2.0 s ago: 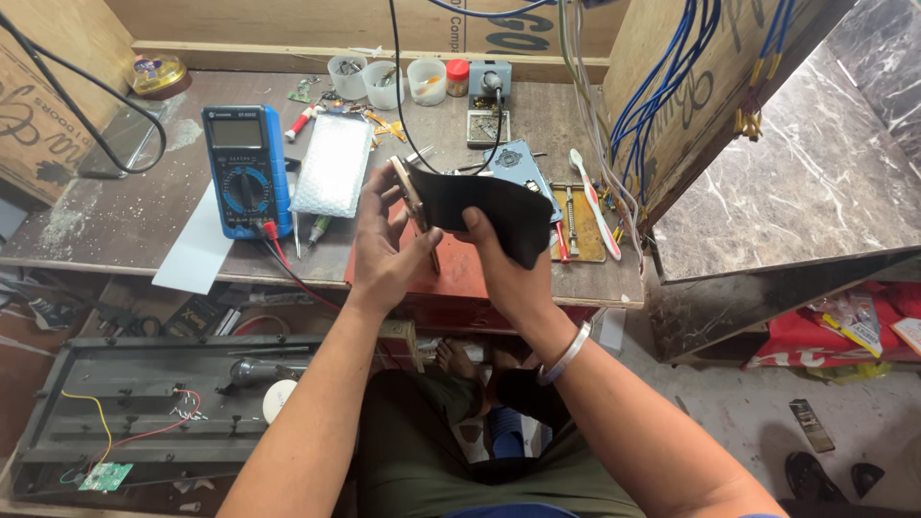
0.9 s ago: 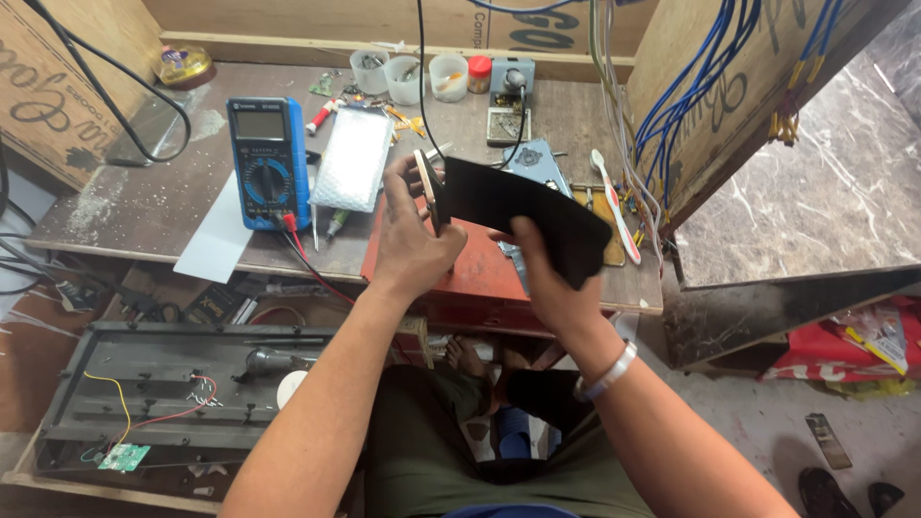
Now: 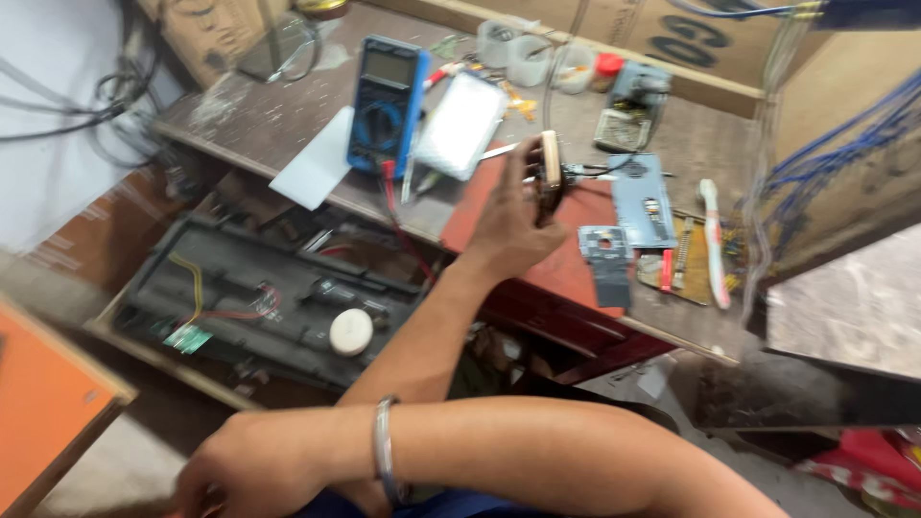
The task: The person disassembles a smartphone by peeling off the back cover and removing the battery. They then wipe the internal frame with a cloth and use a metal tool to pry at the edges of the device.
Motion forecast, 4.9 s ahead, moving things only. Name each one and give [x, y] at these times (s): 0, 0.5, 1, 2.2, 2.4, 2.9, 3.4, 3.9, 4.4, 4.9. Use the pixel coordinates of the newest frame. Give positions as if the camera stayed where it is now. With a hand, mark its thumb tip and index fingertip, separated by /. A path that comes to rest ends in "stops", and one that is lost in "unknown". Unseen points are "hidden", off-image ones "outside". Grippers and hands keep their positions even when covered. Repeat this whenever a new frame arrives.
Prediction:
smartphone with gold frame: [550, 176] [562, 173] [533, 184] [492, 181] [497, 183] [490, 181] [488, 186] [461, 183] [511, 188] [489, 179]
black card with gold lettering: hidden [194, 492] [667, 278] [551, 229] stops
left hand: [566, 220]/[546, 137] [580, 213]/[552, 117] [541, 229]/[530, 142] [499, 216]/[485, 137] [515, 222]/[490, 143] [505, 223]/[482, 145] [490, 229]/[491, 140] [478, 217]/[465, 128] [515, 227]/[505, 147] [500, 222]/[496, 132]
right hand: outside [257, 485]/[223, 461] [638, 341]/[668, 309] [561, 234]/[537, 205] [522, 223]/[530, 188] [506, 210]/[513, 168] [495, 228]/[502, 134] [514, 218]/[536, 130] [523, 215]/[531, 190] [502, 197]/[504, 186]

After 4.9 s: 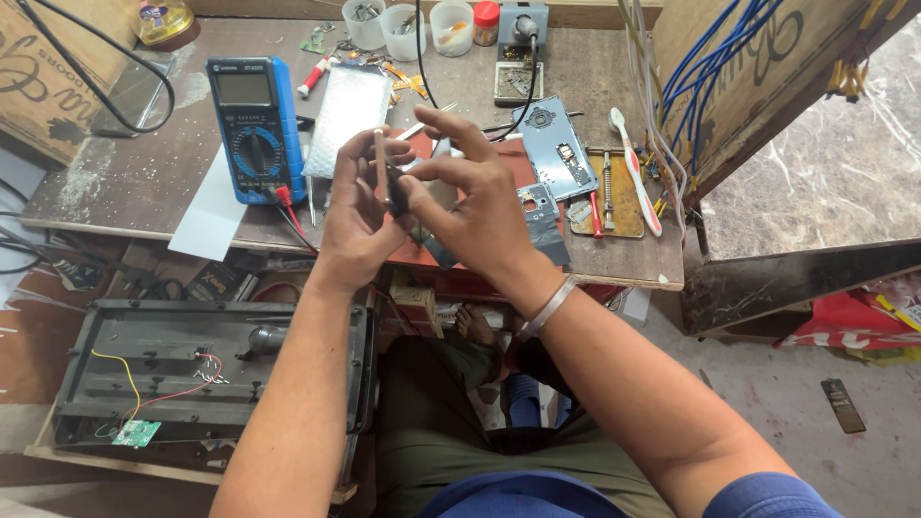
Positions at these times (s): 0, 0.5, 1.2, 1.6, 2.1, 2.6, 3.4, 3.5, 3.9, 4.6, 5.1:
smartphone with gold frame: [389, 176] [374, 175] [382, 181] [380, 182] [384, 179] [386, 172] [381, 189] [384, 186] [384, 170] [418, 185] [422, 189]
shiny silver display film: hidden hidden hidden hidden hidden [448, 190] [505, 181] [515, 188] [493, 224] [426, 193] [431, 204]
left hand: [417, 216]/[380, 124] [400, 214]/[375, 119] [396, 226]/[383, 132] [404, 232]/[385, 129] [408, 219]/[390, 125] [410, 203]/[385, 116] [362, 182]/[345, 109] [352, 171]/[350, 109] [319, 137]/[396, 102] [366, 144]/[441, 114] [381, 157]/[429, 110]
right hand: [408, 191]/[405, 179] [388, 180]/[398, 180] [401, 180]/[416, 190] [395, 180]/[415, 187] [403, 181]/[410, 183] [416, 202]/[442, 116] [452, 237]/[499, 127] [462, 238]/[510, 131] [452, 254]/[474, 178] [439, 207]/[449, 132] [436, 163]/[412, 148]

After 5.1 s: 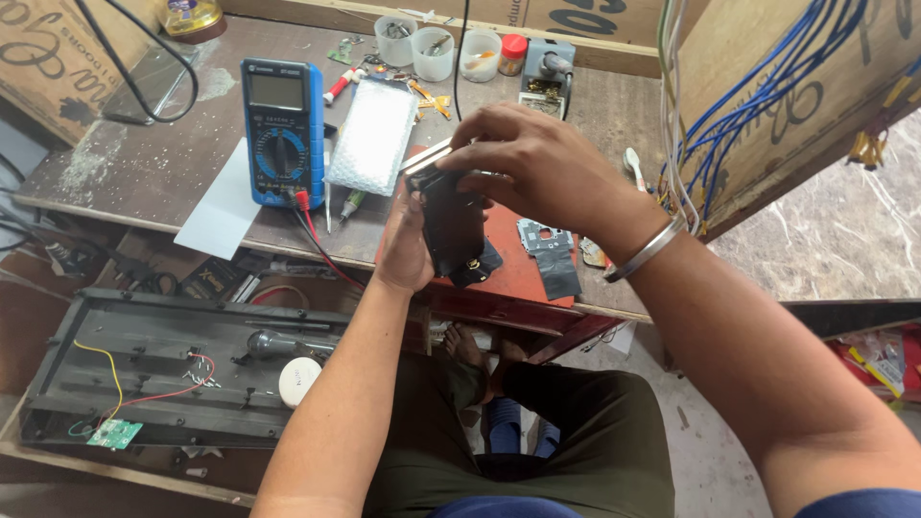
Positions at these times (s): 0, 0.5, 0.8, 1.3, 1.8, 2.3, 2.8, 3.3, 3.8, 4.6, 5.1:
smartphone with gold frame: [448, 209] [446, 209] [443, 206] [441, 210] [443, 208] [447, 211] [449, 210] [445, 197] stops
shiny silver display film: [455, 224] [467, 227] [463, 223] [461, 220] [464, 224] [468, 229] [475, 232] [476, 232] [507, 312] stops
left hand: [415, 174]/[460, 133] [427, 174]/[467, 128] [418, 166]/[463, 127] [416, 166]/[462, 136] [422, 182]/[463, 141] [418, 173]/[470, 151] [422, 175]/[477, 151] [453, 180]/[484, 153] [437, 176]/[471, 146] [440, 185]/[463, 151] [441, 183]/[466, 157]
right hand: [463, 185]/[443, 168] [473, 161]/[465, 154] [465, 166]/[464, 154] [454, 164]/[453, 148] [456, 151]/[468, 149] [472, 166]/[477, 166] [487, 176]/[482, 176] [474, 156]/[457, 147] [480, 171]/[475, 150] [470, 183]/[484, 194] [483, 206]/[488, 214]

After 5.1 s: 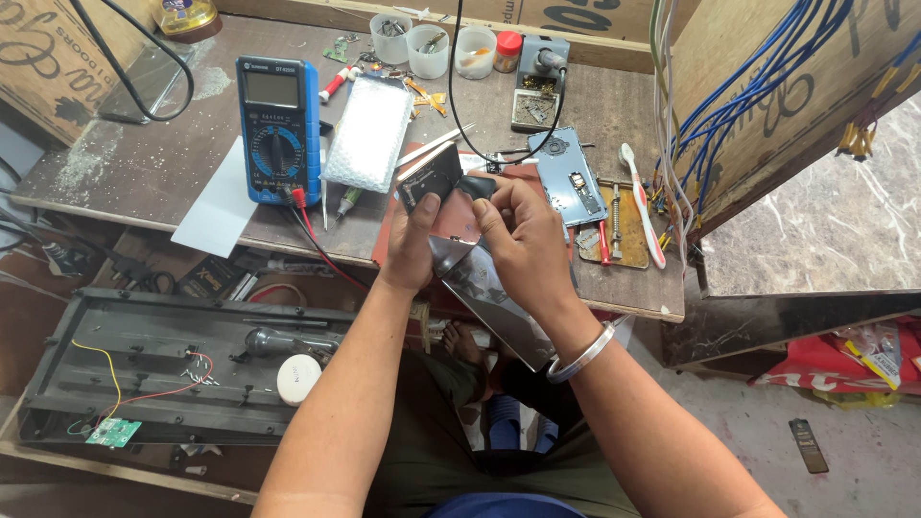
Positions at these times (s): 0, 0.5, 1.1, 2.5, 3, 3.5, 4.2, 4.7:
shiny silver display film: [497, 305] [503, 302] [504, 303] [500, 305] [508, 305] [509, 305] [495, 297] [478, 282]
left hand: [437, 179]/[461, 153] [459, 188]/[476, 171] [459, 197]/[467, 158] [456, 196]/[473, 163] [455, 199]/[473, 182] [459, 204]/[462, 170] [467, 199]/[459, 151] [483, 207]/[461, 158]
right hand: [479, 201]/[484, 209] [437, 195]/[474, 166] [455, 172]/[461, 166] [468, 175]/[477, 176] [536, 222]/[545, 178] [526, 191]/[533, 204] [451, 185]/[457, 174] [459, 191]/[472, 185]

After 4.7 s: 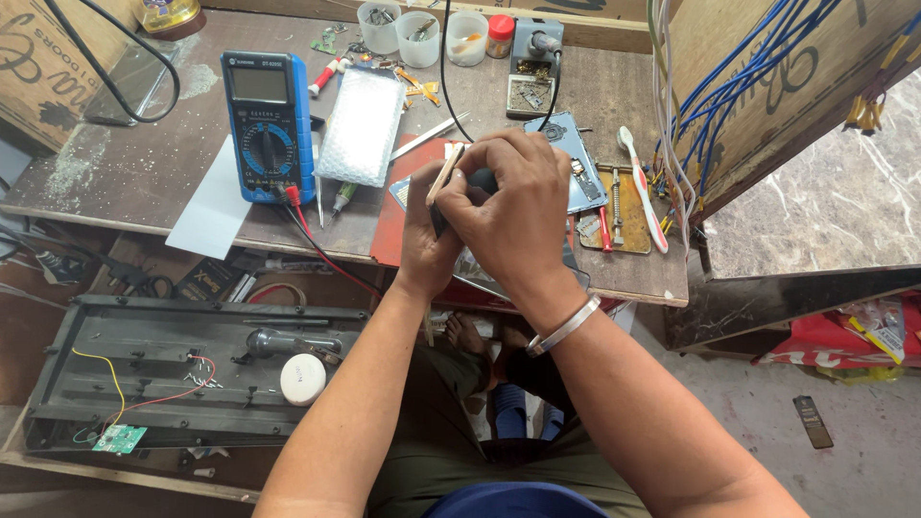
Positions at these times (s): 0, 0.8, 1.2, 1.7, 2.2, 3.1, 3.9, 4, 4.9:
smartphone with gold frame: [448, 187] [442, 191] [439, 191] [439, 189] [437, 188] [431, 191] [418, 189] [409, 186] [389, 199]
shiny silver display film: [479, 273] [497, 274] [492, 274] [492, 273] [505, 277] [502, 278] [505, 278] [508, 279] [498, 299]
left hand: [482, 197]/[457, 148] [470, 191]/[454, 143] [465, 189]/[451, 143] [455, 195]/[449, 147] [452, 196]/[450, 149] [451, 194]/[451, 147] [437, 183]/[444, 149] [423, 180]/[434, 150] [377, 169]/[421, 146]
right hand: [456, 182]/[469, 175] [463, 173]/[471, 164] [449, 181]/[454, 158] [466, 165]/[468, 168] [462, 156]/[469, 159] [474, 155]/[477, 168] [467, 152]/[478, 167] [464, 147]/[462, 156] [462, 221]/[465, 210]

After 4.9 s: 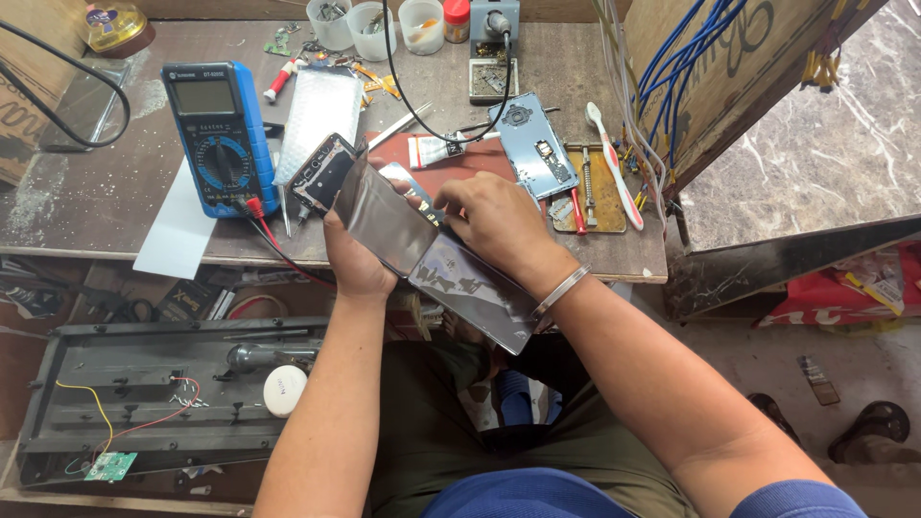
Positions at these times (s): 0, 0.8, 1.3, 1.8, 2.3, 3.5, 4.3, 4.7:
smartphone with gold frame: [353, 201] [352, 198] [364, 195] [388, 190] [385, 189] [376, 191] [375, 190] [369, 191]
shiny silver display film: [475, 292] [468, 291] [476, 296] [484, 285] [478, 283] [470, 280] [474, 301] [487, 273]
left hand: [335, 172]/[381, 143] [305, 171]/[360, 129] [344, 179]/[381, 139] [408, 194]/[403, 143] [405, 195]/[405, 147] [397, 199]/[389, 155] [390, 190]/[395, 149] [385, 192]/[368, 146]
right hand: [433, 215]/[435, 204] [527, 118]/[542, 97] [472, 126]/[476, 154] [407, 141]/[422, 163] [425, 164]/[434, 173] [452, 168]/[445, 171] [447, 209]/[437, 209] [458, 221]/[427, 210]

